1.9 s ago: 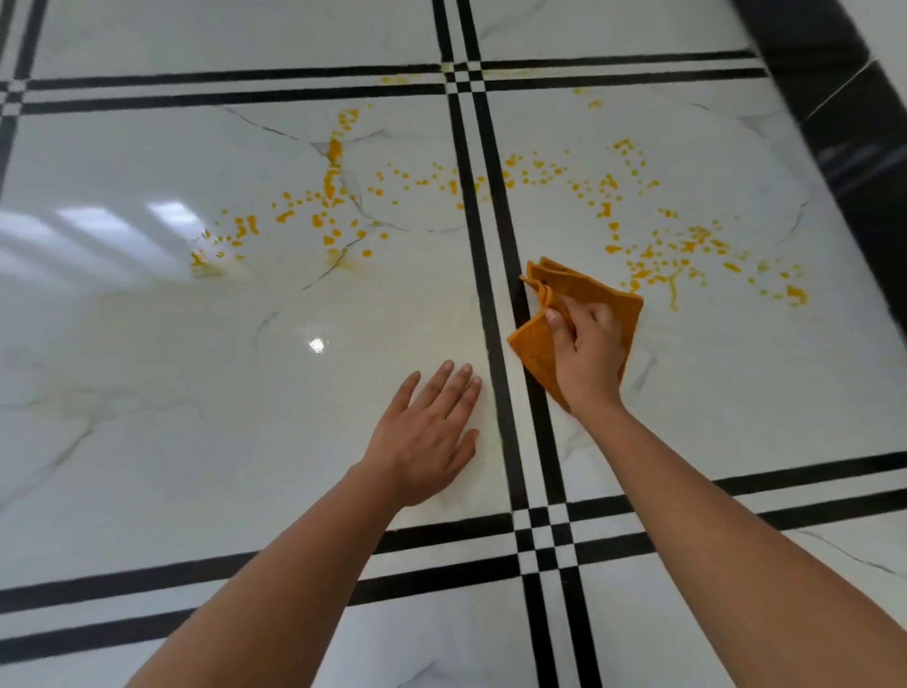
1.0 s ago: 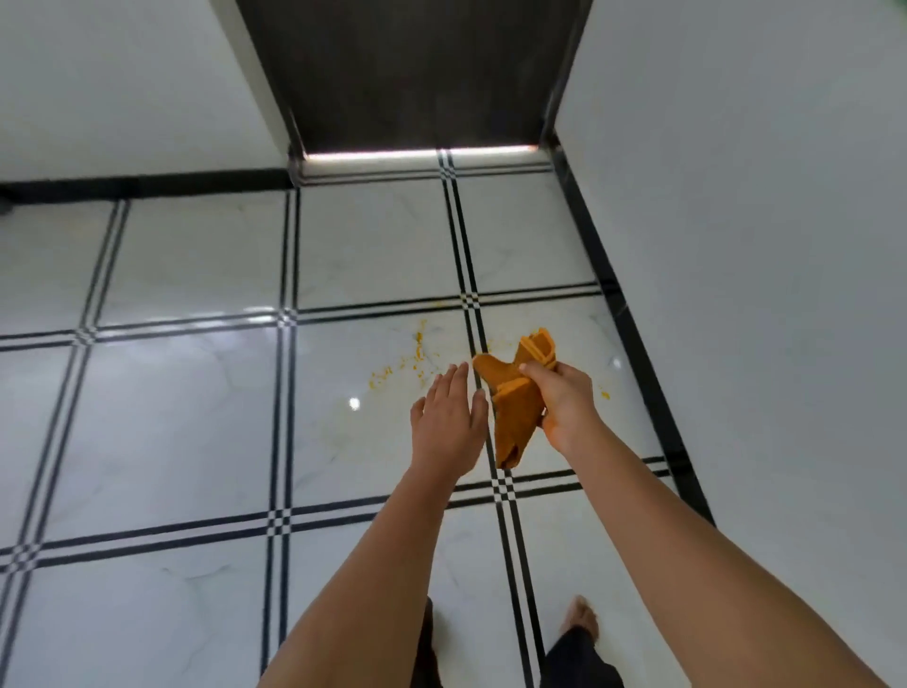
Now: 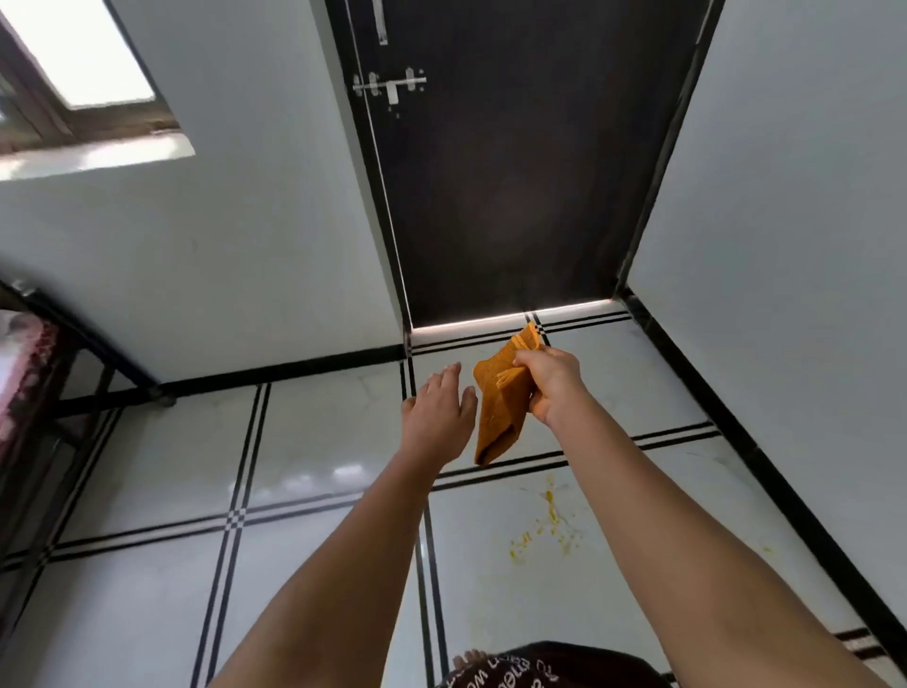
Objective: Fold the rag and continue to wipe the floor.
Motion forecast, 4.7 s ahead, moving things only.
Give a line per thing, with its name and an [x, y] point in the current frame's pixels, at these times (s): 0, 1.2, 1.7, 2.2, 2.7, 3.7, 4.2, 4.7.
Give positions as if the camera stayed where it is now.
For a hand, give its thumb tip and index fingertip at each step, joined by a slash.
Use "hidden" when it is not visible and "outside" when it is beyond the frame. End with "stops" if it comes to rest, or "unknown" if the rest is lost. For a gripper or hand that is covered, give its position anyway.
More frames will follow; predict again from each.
orange rag: [505, 390] [524, 366] [549, 492] [545, 516] [576, 517] [518, 524] [507, 543] [535, 544]
left hand: [473, 382]/[456, 357] [525, 340]/[538, 342] [535, 461]/[542, 465] [534, 469]/[548, 468] [537, 464]/[550, 457] [527, 496]/[545, 499] [529, 514]/[547, 518] [539, 514]/[557, 515]
right hand: [510, 354]/[513, 350] [532, 365]/[546, 362] [548, 486]/[556, 489] [551, 499]/[570, 516] [578, 497]/[596, 506] [520, 510]/[537, 516] [508, 529]/[524, 537] [542, 529]/[560, 542]

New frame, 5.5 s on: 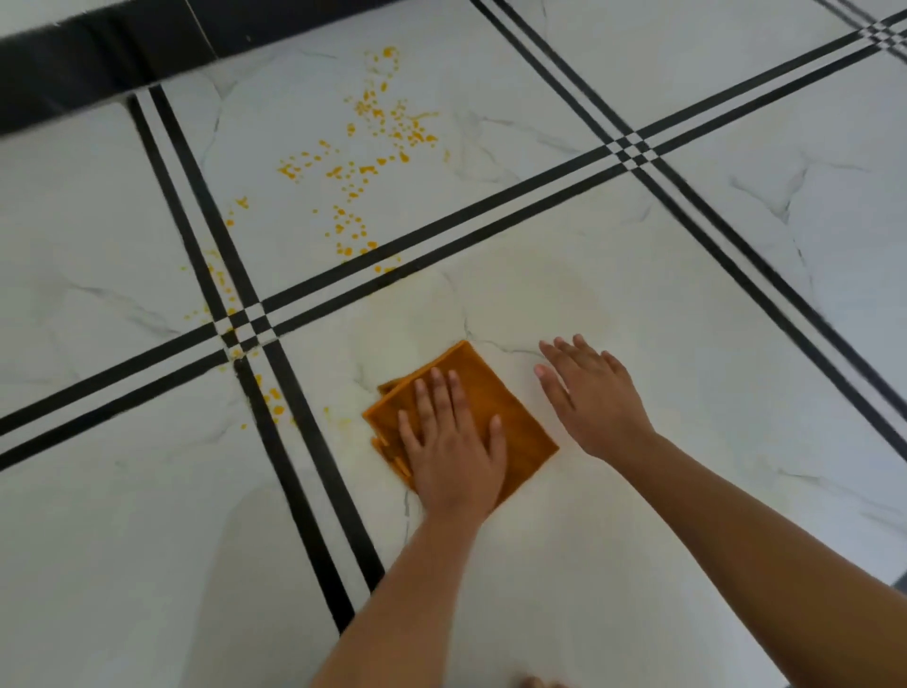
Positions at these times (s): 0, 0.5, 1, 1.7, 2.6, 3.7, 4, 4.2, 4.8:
orange rag: [461, 428] [380, 382] [325, 435] [181, 314] [310, 279] [397, 152] [407, 124] [418, 151] [415, 143]
left hand: [493, 412]/[447, 375] [417, 377]/[392, 327] [376, 431]/[341, 383] [229, 307]/[204, 261] [349, 254]/[328, 222] [437, 160]/[441, 126] [446, 131]/[450, 96] [452, 166]/[468, 135] [450, 153]/[461, 123]
right hand: [541, 366]/[542, 336] [459, 366]/[463, 330] [377, 336]/[384, 298] [250, 266]/[260, 233] [448, 237]/[465, 208] [481, 147]/[502, 132] [492, 134]/[514, 121] [517, 139]/[544, 126] [500, 137]/[518, 122]

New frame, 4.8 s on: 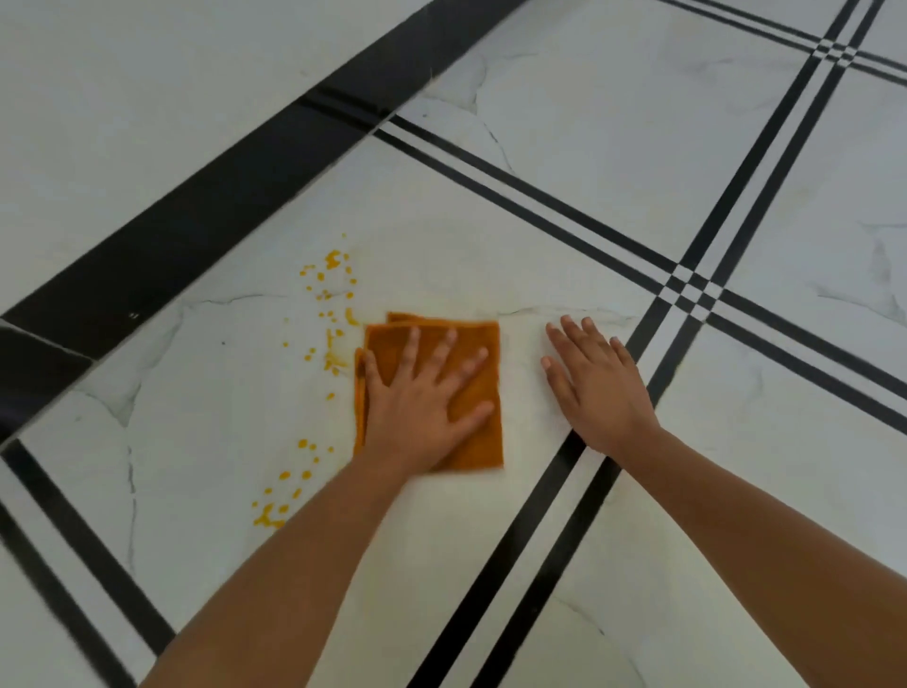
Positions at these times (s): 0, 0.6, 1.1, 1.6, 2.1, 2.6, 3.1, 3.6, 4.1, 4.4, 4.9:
orange rag: [429, 394] [341, 340] [317, 272] [328, 308] [254, 374] [286, 500] [210, 596] outside [390, 652] [398, 627] [449, 571]
left hand: [486, 399]/[476, 340] [395, 339]/[381, 284] [360, 259]/[351, 219] [374, 296]/[366, 251] [304, 363]/[291, 315] [352, 484]/[322, 425] [280, 555]/[230, 502] outside/[247, 642] [466, 633]/[415, 558] [397, 610]/[355, 553] [339, 658]/[287, 601]
right hand: [548, 358]/[551, 317] [418, 270]/[432, 235] [405, 269]/[420, 230] [408, 272]/[422, 233] [369, 358]/[389, 317] [388, 441]/[391, 387] [360, 514]/[359, 452] [356, 613]/[351, 520] [516, 541]/[503, 478] [523, 595]/[499, 520] [410, 618]/[390, 524]

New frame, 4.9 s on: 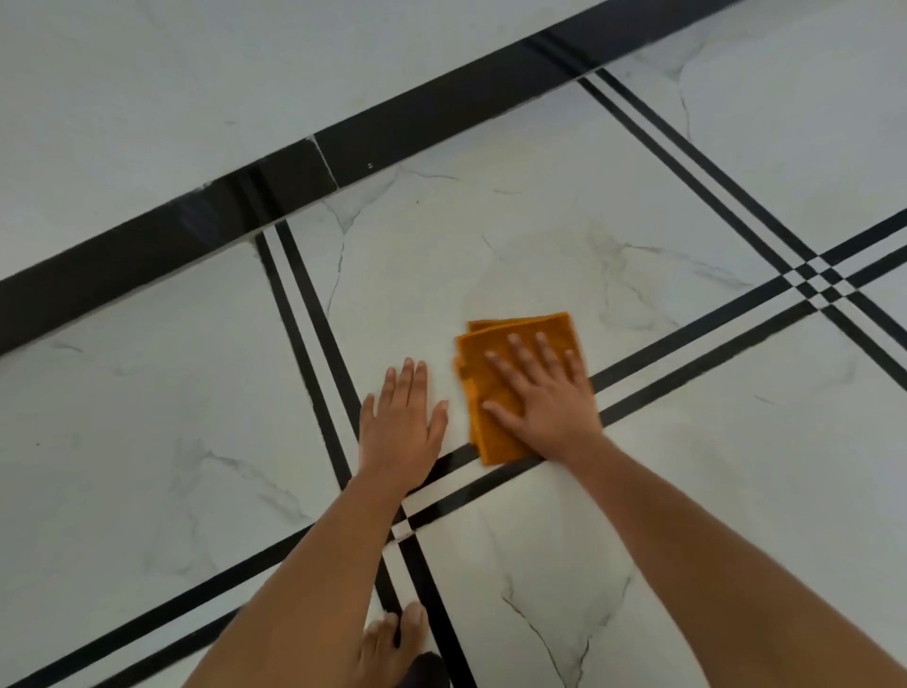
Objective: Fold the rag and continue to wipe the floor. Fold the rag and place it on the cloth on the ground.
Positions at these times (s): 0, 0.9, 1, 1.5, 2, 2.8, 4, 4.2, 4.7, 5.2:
orange rag: [524, 387] [598, 195] [550, 188] [599, 178] [618, 312] [618, 448] hidden hidden hidden hidden
left hand: [439, 397]/[418, 357] [494, 210]/[462, 180] [493, 212]/[462, 192] [491, 216]/[462, 203] [530, 299]/[518, 263] [503, 469]/[467, 422] unknown
right hand: [489, 399]/[495, 344] [557, 188]/[577, 161] [523, 186]/[528, 156] [562, 169]/[575, 145] [588, 318]/[585, 282] [576, 468]/[561, 416] unknown

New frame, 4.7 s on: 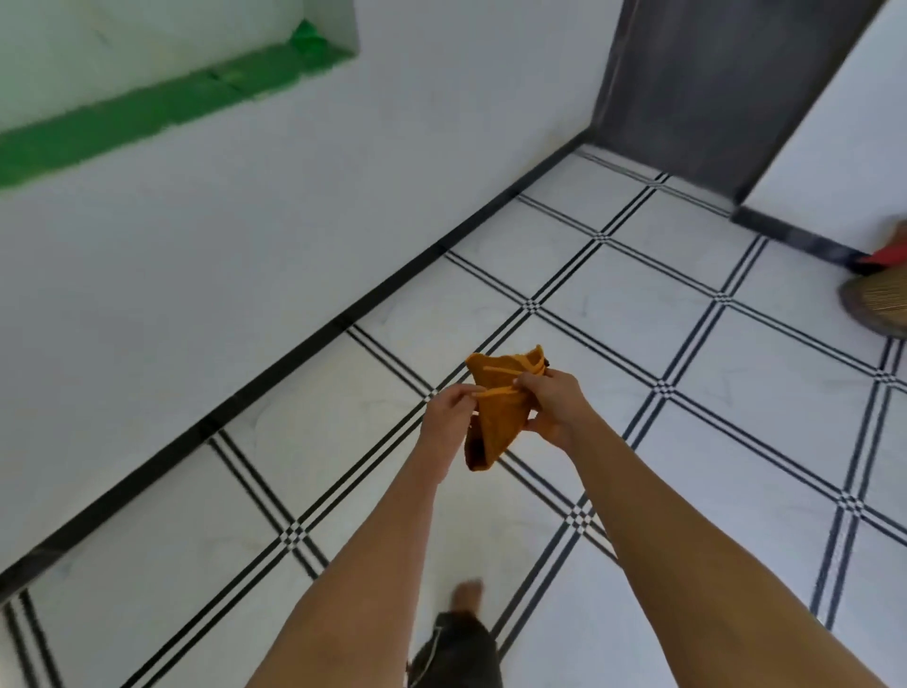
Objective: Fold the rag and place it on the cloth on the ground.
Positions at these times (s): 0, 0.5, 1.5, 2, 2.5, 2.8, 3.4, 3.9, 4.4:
orange rag: [500, 401] [600, 286] [604, 215] [593, 228] [604, 233] [611, 232] [601, 209] [595, 184] [585, 187]
left hand: [475, 390]/[488, 393] [574, 265]/[567, 268] [571, 187]/[570, 195] [562, 207]/[537, 225] [578, 195]/[570, 216] [596, 205]/[586, 202] [574, 127]/[567, 124] [535, 191]/[532, 223] [574, 196]/[541, 210]
right hand: [512, 386]/[513, 374] [622, 248]/[613, 250] [605, 170]/[586, 168] [580, 158]/[572, 159] [597, 186]/[587, 183] [585, 176]/[568, 183] [607, 195]/[572, 196] [605, 114]/[572, 123] [596, 139]/[551, 132]

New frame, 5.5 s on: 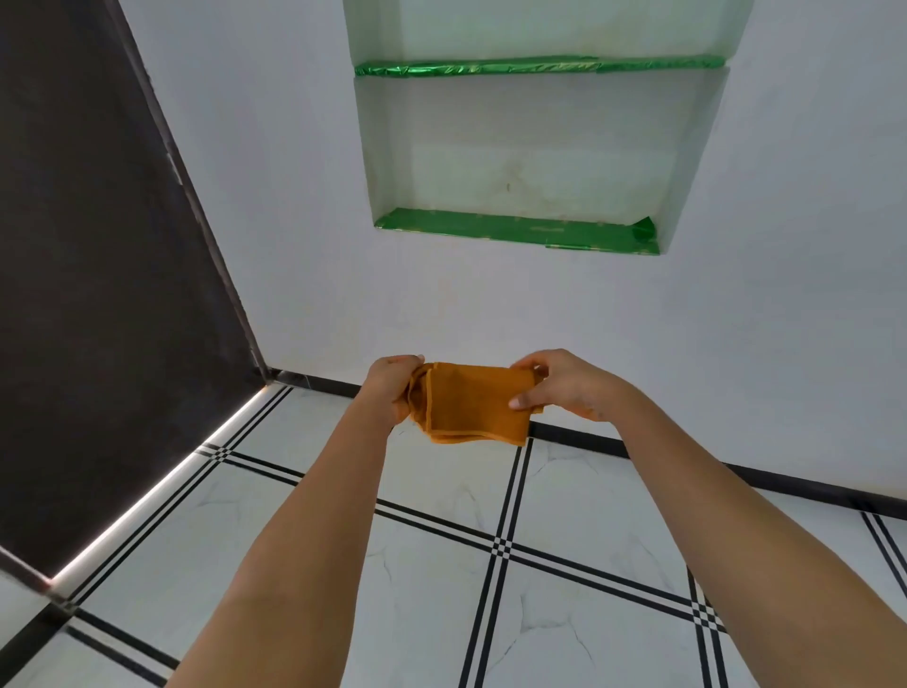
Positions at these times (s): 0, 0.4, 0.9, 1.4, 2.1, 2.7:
orange rag: [473, 401] [529, 435] outside hidden hidden hidden
left hand: [424, 362]/[426, 366] [460, 400]/[460, 403] [839, 617]/[835, 617] unknown
right hand: [507, 406]/[507, 370] [539, 399]/[551, 390] outside unknown

